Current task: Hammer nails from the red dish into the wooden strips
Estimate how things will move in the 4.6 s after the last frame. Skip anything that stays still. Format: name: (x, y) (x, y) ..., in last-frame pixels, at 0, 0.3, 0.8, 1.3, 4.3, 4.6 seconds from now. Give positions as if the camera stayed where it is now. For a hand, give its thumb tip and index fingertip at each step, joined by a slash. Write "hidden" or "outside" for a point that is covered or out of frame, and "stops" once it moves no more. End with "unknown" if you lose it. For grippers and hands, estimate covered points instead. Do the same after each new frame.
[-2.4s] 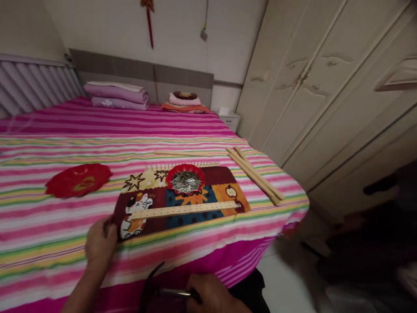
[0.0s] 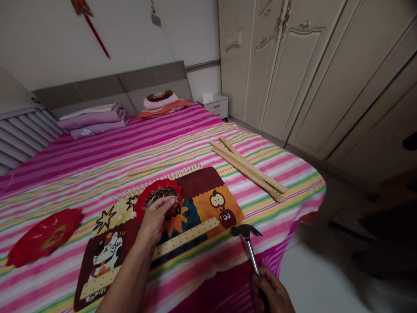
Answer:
claw hammer: hidden (259, 270) (263, 271) (263, 272) hidden (249, 260)
metal nail: (176, 202) (197, 211) (210, 215) (211, 217) hidden hidden
left hand: (177, 200)/(174, 198) (201, 210)/(196, 208) (213, 213)/(209, 213) (212, 215)/(210, 215) (170, 201)/(169, 206) (167, 198)/(166, 201)

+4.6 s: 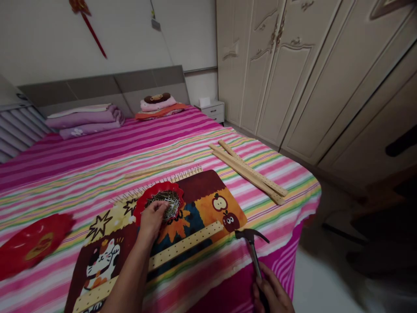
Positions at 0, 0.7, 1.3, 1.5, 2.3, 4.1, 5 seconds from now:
claw hammer: (256, 263) (259, 271) (258, 272) (259, 272) (234, 241) hidden (260, 272)
metal nail: (167, 204) (207, 220) (212, 223) (212, 224) (214, 224) hidden hidden
metal nail: hidden hidden hidden hidden hidden (167, 212) (202, 223)
left hand: (169, 201)/(168, 205) (212, 219)/(207, 220) (212, 223)/(211, 225) (212, 223)/(211, 225) (212, 225)/(213, 227) (169, 212)/(168, 212) (205, 225)/(202, 222)
right hand: (258, 272)/(257, 264) (258, 271)/(257, 263) (259, 273)/(257, 263) (258, 275)/(256, 262) (240, 255)/(231, 227) unknown

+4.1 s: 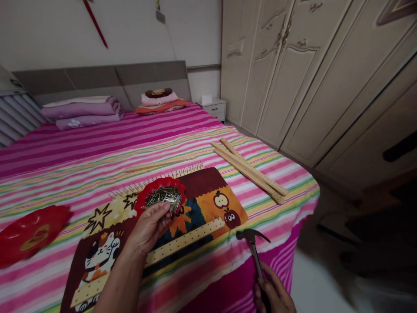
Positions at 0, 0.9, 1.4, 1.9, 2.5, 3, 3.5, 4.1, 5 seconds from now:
claw hammer: hidden (259, 268) (259, 268) (244, 254) (227, 244) (255, 251) (256, 250) (257, 257) (257, 256)
metal nail: (169, 206) (204, 219) (208, 222) (209, 223) (209, 226) hidden hidden hidden hidden
metal nail: hidden hidden hidden hidden hidden hidden hidden (189, 214) (202, 226)
left hand: (171, 206)/(170, 206) (207, 220)/(203, 218) (208, 221)/(207, 224) (208, 224)/(209, 225) (208, 224)/(209, 228) (201, 222)/(204, 223) (170, 202)/(167, 207) (190, 214)/(188, 213) (201, 226)/(203, 227)

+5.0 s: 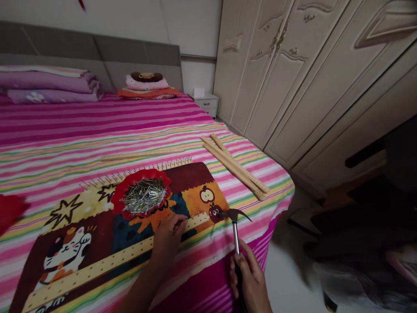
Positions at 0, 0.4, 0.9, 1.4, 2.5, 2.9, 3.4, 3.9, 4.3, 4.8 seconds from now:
claw hammer: (237, 249) (204, 240) (217, 238) (235, 241) (236, 241) (235, 242) (235, 243) (237, 248) stops
metal nail: hidden hidden hidden hidden hidden (145, 193) (136, 193) (149, 202) (174, 221) (179, 223)
left hand: (185, 220)/(187, 221) (185, 221)/(186, 225) (185, 220)/(187, 224) (164, 210)/(167, 208) (147, 195)/(149, 197) (145, 194)/(144, 195) (141, 195)/(137, 189) (152, 204)/(150, 200) (177, 220)/(175, 219) (179, 222)/(180, 223)
right hand: (237, 249)/(236, 237) (211, 255)/(201, 229) (216, 252)/(212, 230) (236, 245)/(236, 236) stops

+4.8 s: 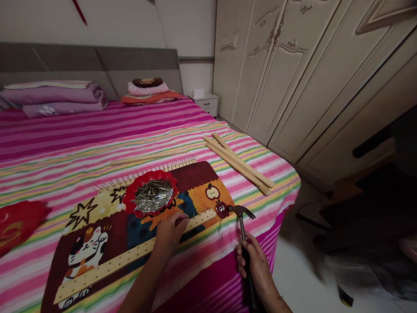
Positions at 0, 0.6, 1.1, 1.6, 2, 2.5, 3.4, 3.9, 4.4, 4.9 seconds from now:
claw hammer: (244, 244) (213, 236) (204, 237) (244, 234) (245, 238) (245, 239) (245, 242) (247, 246) (246, 246) (203, 241)
metal nail: hidden hidden hidden hidden hidden hidden (159, 207) (178, 220) (181, 223) (180, 227)
left hand: (187, 219)/(188, 220) (187, 220)/(189, 223) (186, 221)/(189, 225) (179, 220)/(184, 218) (155, 204)/(157, 207) (158, 201)/(159, 204) (160, 206)/(157, 204) (179, 221)/(178, 220) (181, 222)/(181, 222) (181, 224)/(182, 228)
right hand: (244, 238)/(243, 231) (220, 251)/(210, 229) (213, 251)/(202, 228) (244, 235)/(245, 225) (244, 237)/(245, 230) (244, 237)/(245, 230) (245, 237)/(244, 231) (245, 237)/(244, 231) (245, 239)/(244, 231) (211, 254)/(200, 232)

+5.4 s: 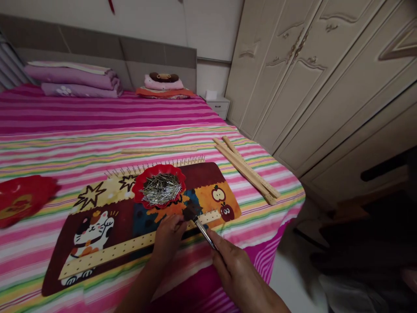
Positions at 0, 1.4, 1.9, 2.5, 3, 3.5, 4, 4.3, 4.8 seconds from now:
claw hammer: (208, 239) (245, 246) (244, 250) (244, 250) (206, 240) (201, 240) (246, 241) stops
metal nail: hidden (163, 190) (178, 219) (181, 221) (179, 223) (179, 224) hidden hidden hidden
left hand: (186, 220)/(187, 223) (163, 191)/(164, 191) (179, 218)/(178, 219) (181, 220)/(181, 221) (180, 222)/(181, 226) (179, 222)/(180, 228) (169, 216)/(172, 213) (156, 195)/(156, 198) (160, 192)/(158, 196)
right hand: (214, 253)/(205, 228) (246, 240)/(244, 234) (244, 241)/(243, 235) (245, 242)/(244, 234) (215, 258)/(207, 232) (208, 256)/(198, 229) (247, 239)/(247, 231) (246, 241)/(244, 235) (245, 241)/(244, 235)

